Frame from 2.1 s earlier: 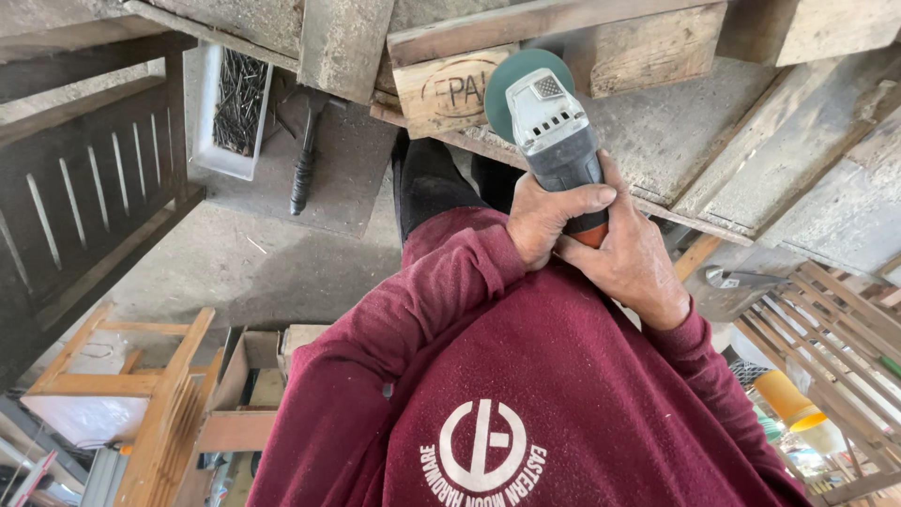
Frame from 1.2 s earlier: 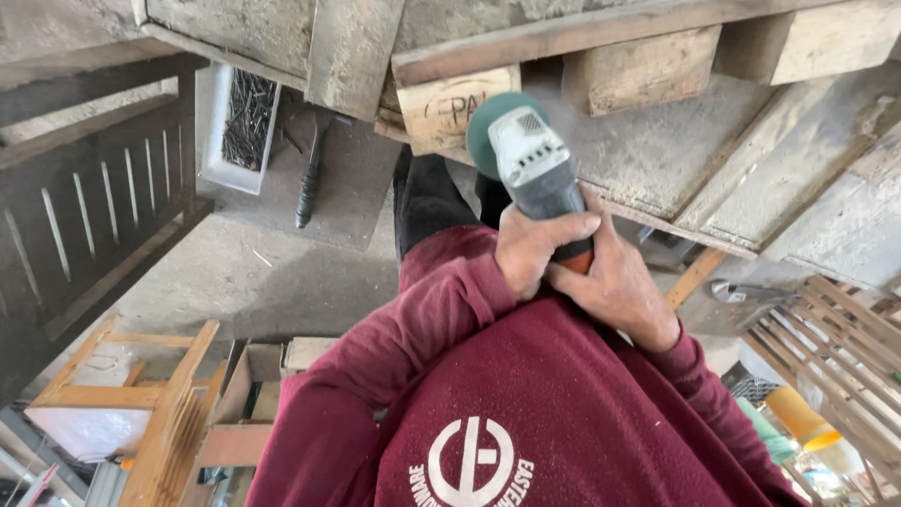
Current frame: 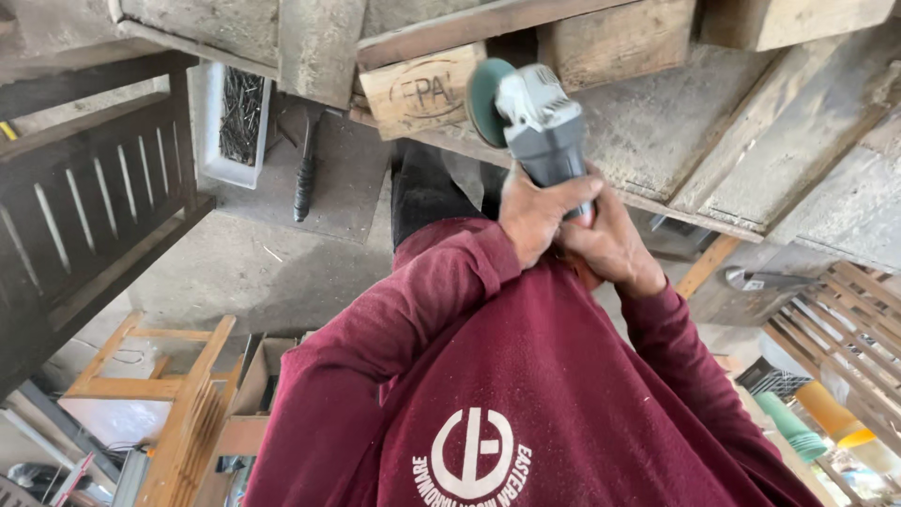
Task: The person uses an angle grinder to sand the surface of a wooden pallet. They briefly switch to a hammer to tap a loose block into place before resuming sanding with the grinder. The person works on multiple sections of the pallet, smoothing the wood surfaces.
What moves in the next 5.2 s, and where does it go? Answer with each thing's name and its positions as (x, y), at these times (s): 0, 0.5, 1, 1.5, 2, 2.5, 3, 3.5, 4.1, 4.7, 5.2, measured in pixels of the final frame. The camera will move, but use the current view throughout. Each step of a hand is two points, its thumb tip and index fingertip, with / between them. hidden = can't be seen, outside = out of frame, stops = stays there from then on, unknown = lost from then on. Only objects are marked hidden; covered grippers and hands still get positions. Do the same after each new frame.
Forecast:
angle grinder with green sanding disc: (545, 138) (554, 127) (567, 144) (565, 160) (558, 157) (568, 144) (568, 170) (554, 157) (506, 164) (453, 162) (520, 153)
left hand: (593, 182)/(572, 158) (607, 169)/(595, 161) (619, 180)/(600, 164) (615, 196)/(593, 171) (607, 197)/(590, 170) (617, 182)/(594, 152) (611, 210)/(590, 182) (591, 199)/(573, 170) (552, 197)/(549, 172) (504, 195)/(498, 166) (565, 193)/(562, 165)
right hand: (557, 230)/(571, 158) (572, 221)/(573, 151) (579, 230)/(579, 162) (576, 240)/(581, 169) (571, 236)/(581, 162) (576, 218)/(588, 145) (574, 249)/(585, 179) (557, 237)/(574, 170) (525, 252)/(560, 157) (478, 249)/(506, 151) (521, 240)/(572, 145)

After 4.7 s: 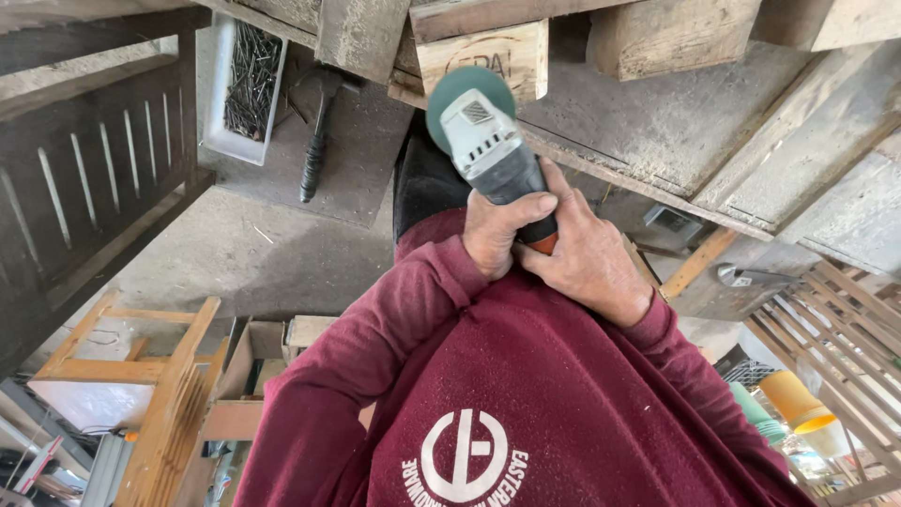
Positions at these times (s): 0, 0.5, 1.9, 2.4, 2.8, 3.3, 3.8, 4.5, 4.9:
angle grinder with green sanding disc: (497, 162) (566, 158) (500, 119) (522, 62) outside outside (684, 21) (722, 51) (830, 22)
left hand: (548, 200)/(541, 170) (610, 204)/(607, 174) (555, 156)/(551, 130) (576, 110)/(569, 81) (622, 29)/outside (521, 6)/outside (735, 71)/(724, 38) (769, 100)/(752, 77) (875, 78)/(853, 58)
right hand: (515, 253)/(553, 155) (561, 247)/(622, 155) (513, 214)/(554, 108) (539, 175)/(586, 59) (579, 104)/outside (508, 89)/outside (667, 126)/(739, 11) (706, 162)/(789, 52) (793, 129)/(897, 31)

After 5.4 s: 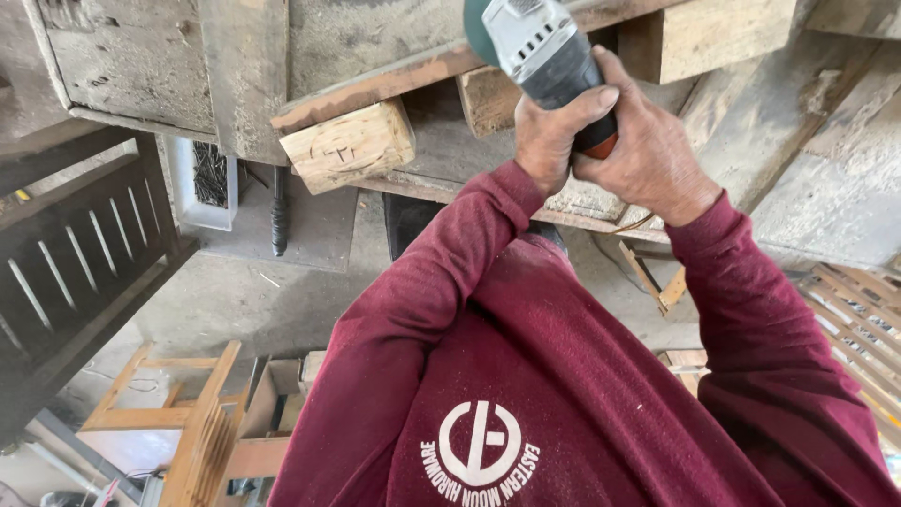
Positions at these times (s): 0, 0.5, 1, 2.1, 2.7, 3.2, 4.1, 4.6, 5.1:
angle grinder with green sanding disc: (550, 62) (591, 56) (649, 42) (598, 73) outside (791, 12) (536, 146) (411, 223) (387, 255)
left hand: (607, 95)/(594, 67) (645, 95)/(632, 72) (698, 83)/(685, 63) (647, 114)/(641, 95) (846, 47)/(836, 28) (856, 52)/(833, 31) (592, 179)/(574, 147) (451, 258)/(448, 229) (426, 291)/(419, 262)
right hand: (570, 156)/(605, 44) (603, 154)/(648, 47) (649, 147)/(710, 39) (602, 172)/(657, 69) (766, 100)/outside (767, 115)/(854, 2) (559, 237)/(576, 135) (425, 307)/(456, 215) (407, 331)/(428, 250)

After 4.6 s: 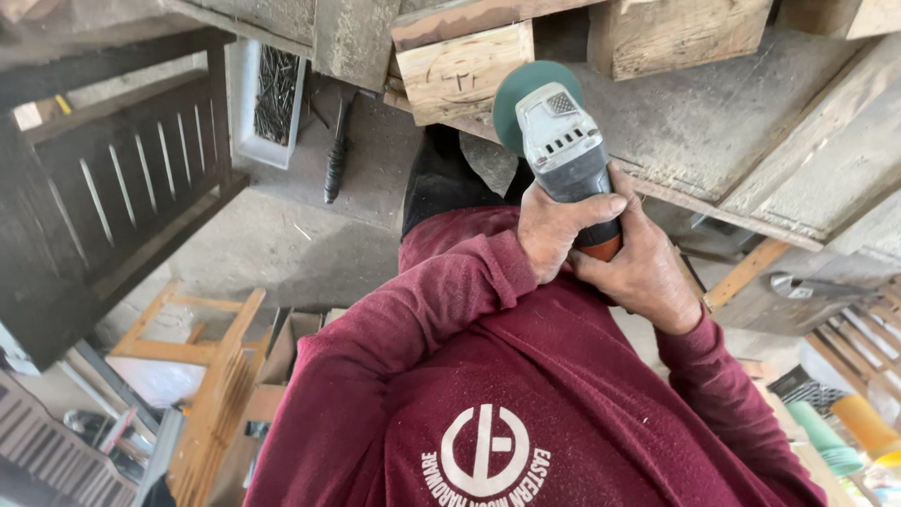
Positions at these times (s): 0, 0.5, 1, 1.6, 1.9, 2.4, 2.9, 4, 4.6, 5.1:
angle grinder with green sanding disc: (572, 162) (533, 194) (552, 201) (575, 200) (627, 198) (535, 214) (561, 192) (571, 161) (552, 177) (561, 179)
left hand: (617, 204)/(612, 174) (573, 238)/(565, 206) (586, 245)/(581, 214) (600, 249)/(600, 213) (646, 257)/(647, 221) (570, 254)/(566, 229) (594, 243)/(590, 219) (601, 210)/(598, 188) (591, 223)/(589, 203) (595, 228)/(591, 202)
right hand: (570, 254)/(622, 160) (537, 278)/(578, 195) (545, 278)/(596, 205) (546, 273)/(615, 211) (579, 274)/(659, 221) (538, 294)/(579, 218) (548, 290)/(607, 218) (558, 267)/(615, 190) (552, 270)/(602, 188) (554, 275)/(610, 197)

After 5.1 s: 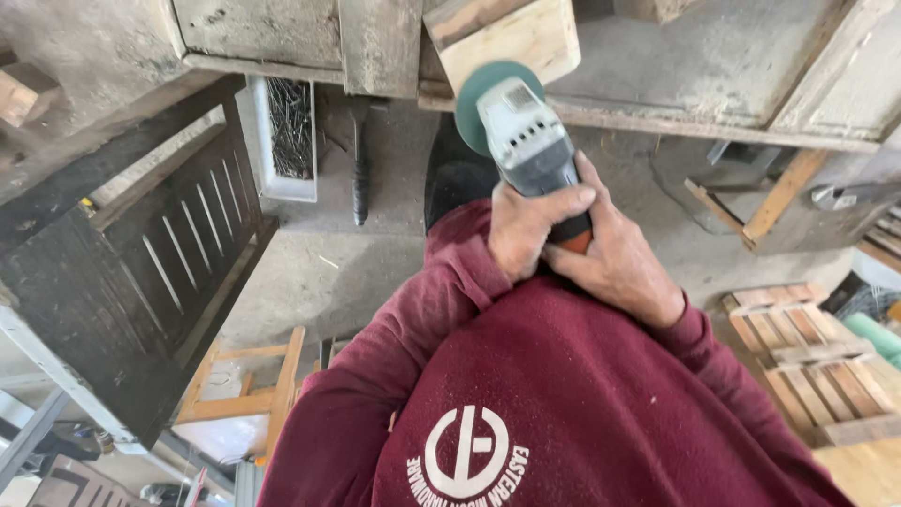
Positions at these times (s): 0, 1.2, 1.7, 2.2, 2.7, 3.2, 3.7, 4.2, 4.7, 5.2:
angle grinder with green sanding disc: (535, 154) (549, 169) (696, 112) (690, 43) (714, 2) outside outside (702, 22) outside (801, 4)
left hand: (581, 194)/(573, 168) (599, 206)/(588, 174) (729, 166)/(723, 140) (748, 70)/(742, 50) (785, 30)/(765, 10) (820, 6)/outside outside (773, 52)/(757, 37) (893, 10)/outside (869, 50)/(849, 28)
right hand: (552, 252)/(592, 158) (566, 254)/(602, 161) (667, 217)/(747, 129) (712, 153)/(758, 26) (736, 110)/outside (753, 92)/outside (834, 68)/outside (729, 134)/(782, 5) (794, 89)/outside (792, 129)/(867, 23)

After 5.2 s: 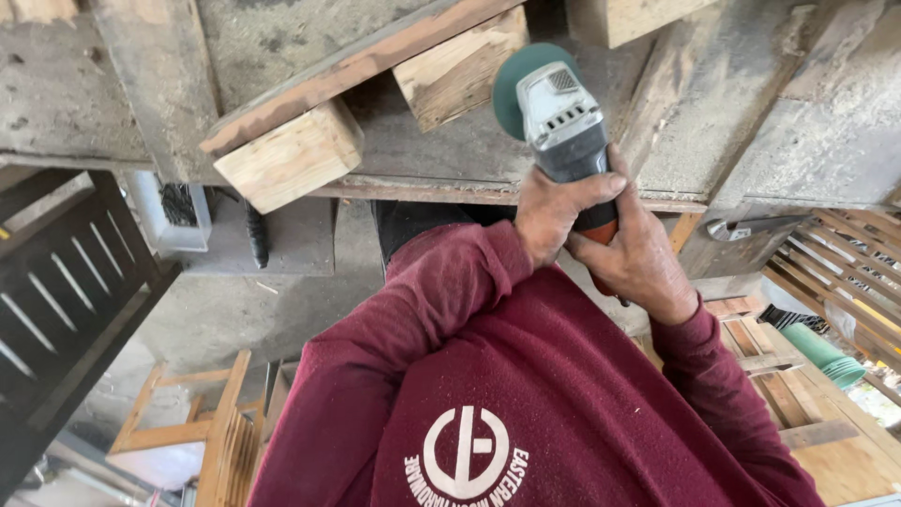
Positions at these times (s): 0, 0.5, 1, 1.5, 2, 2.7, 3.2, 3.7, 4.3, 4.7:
angle grinder with green sanding disc: (569, 138) (573, 157) (544, 173) (508, 194) (571, 167) (532, 167) (521, 144) (495, 147) (543, 129) (479, 152)
left hand: (616, 184)/(609, 159) (625, 197)/(611, 160) (587, 212)/(583, 188) (557, 227)/(547, 197) (615, 209)/(607, 182) (580, 202)/(577, 180) (564, 194)/(560, 171) (545, 189)/(540, 166) (587, 175)/(583, 148) (524, 190)/(521, 170)
right hand: (573, 242)/(622, 156) (578, 244)/(626, 152) (552, 264)/(593, 179) (532, 269)/(558, 184) (564, 246)/(616, 167) (545, 260)/(589, 163) (523, 255)/(577, 163) (509, 249)/(551, 153) (541, 223)/(599, 133) (494, 247)/(533, 153)

